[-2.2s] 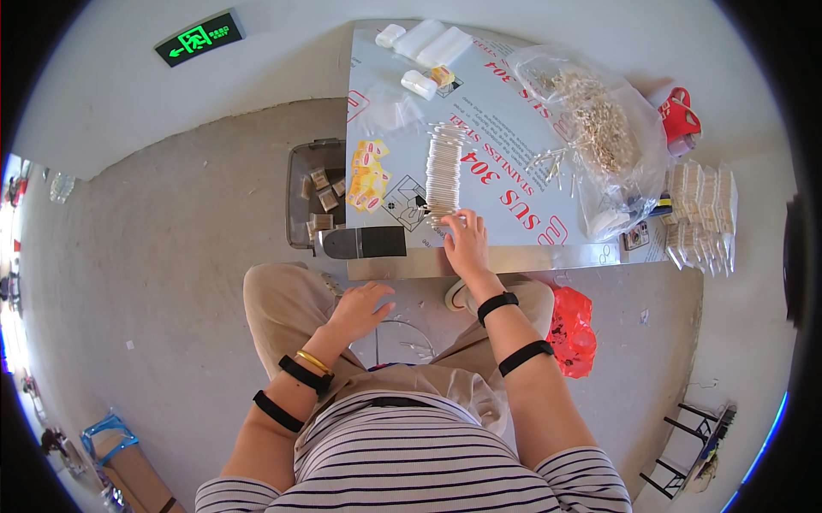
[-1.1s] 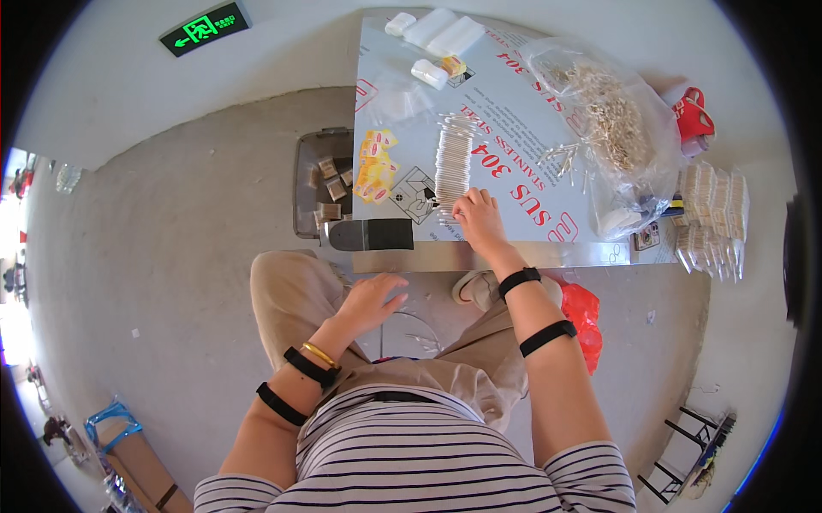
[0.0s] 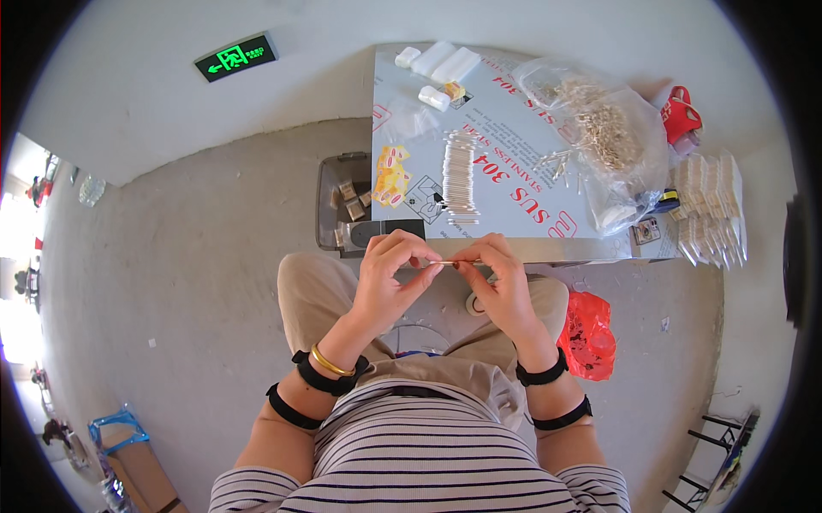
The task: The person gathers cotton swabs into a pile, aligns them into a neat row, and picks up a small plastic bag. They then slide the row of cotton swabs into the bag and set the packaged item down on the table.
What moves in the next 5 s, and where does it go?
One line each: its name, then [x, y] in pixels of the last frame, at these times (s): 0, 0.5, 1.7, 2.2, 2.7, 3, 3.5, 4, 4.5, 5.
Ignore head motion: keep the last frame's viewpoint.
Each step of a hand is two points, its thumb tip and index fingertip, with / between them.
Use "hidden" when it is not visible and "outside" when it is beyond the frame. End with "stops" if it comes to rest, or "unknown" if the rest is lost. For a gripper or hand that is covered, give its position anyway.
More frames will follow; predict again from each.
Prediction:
single cotton swab: [446, 262] [450, 278] [470, 252] [459, 224] hidden hidden hidden hidden hidden hidden
left hand: [435, 269]/[433, 262] [438, 284]/[435, 278] [433, 271]/[432, 246] [428, 298]/[425, 275] [424, 272]/[412, 260] [426, 275]/[411, 255] stops
right hand: [465, 267]/[459, 261] [469, 286]/[465, 276] [479, 258]/[478, 253] [471, 226]/[471, 221] [467, 232]/[465, 227] [468, 228]/[464, 221] [467, 227]/[463, 221] [465, 222]/[460, 215] [465, 219]/[460, 214] [463, 216]/[456, 210]

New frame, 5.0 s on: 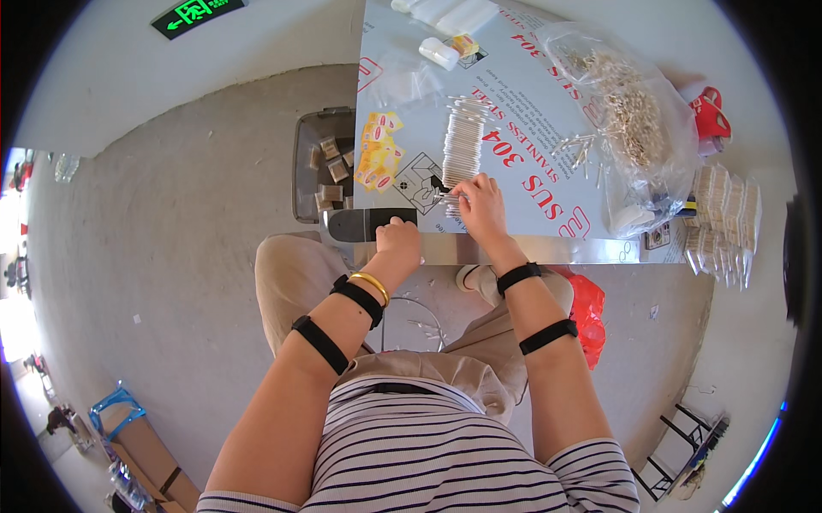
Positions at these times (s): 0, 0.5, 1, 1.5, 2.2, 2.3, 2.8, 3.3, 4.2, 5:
small bunch of cotton swabs: [456, 204] [455, 203] [455, 205] [459, 204] [456, 209] [452, 210] [436, 212] [436, 216] [393, 223] [390, 224]
yellow paper label: hidden hidden hidden hidden hidden hidden hidden hidden [365, 178] [382, 216]
right hand: [463, 198]/[455, 192] [464, 195]/[457, 188] [463, 197]/[457, 192] [480, 194]/[472, 185] [456, 226]/[480, 189] [450, 227]/[475, 190] [430, 229]/[453, 195] [432, 230]/[454, 192] [382, 247]/[409, 201] [377, 242]/[405, 200]

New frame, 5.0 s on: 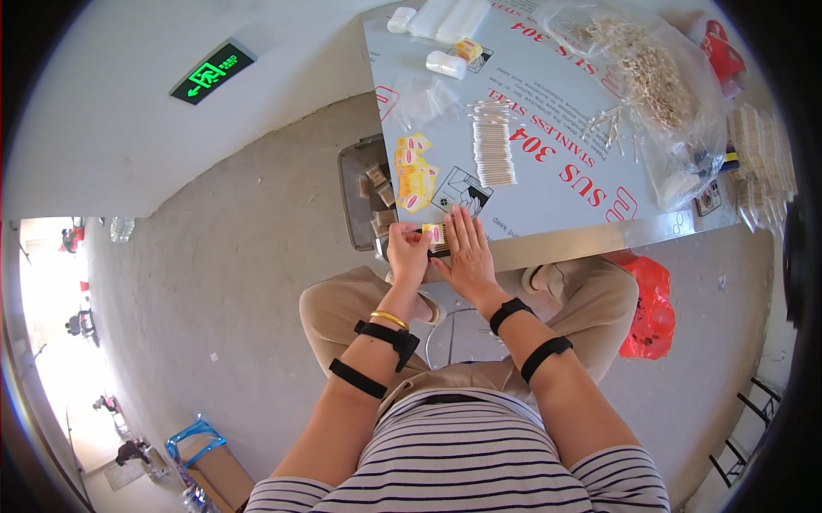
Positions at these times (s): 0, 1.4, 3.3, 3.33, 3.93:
small bunch of cotton swabs: [442, 240] [438, 241] [421, 238] [420, 238] [413, 245]
yellow paper label: [433, 233] [433, 238] [420, 232] [420, 232] [412, 241]
left hand: [429, 233]/[413, 227] [418, 264]/[410, 230] [410, 241]/[392, 240] [407, 241]/[390, 241] [404, 241]/[397, 249]

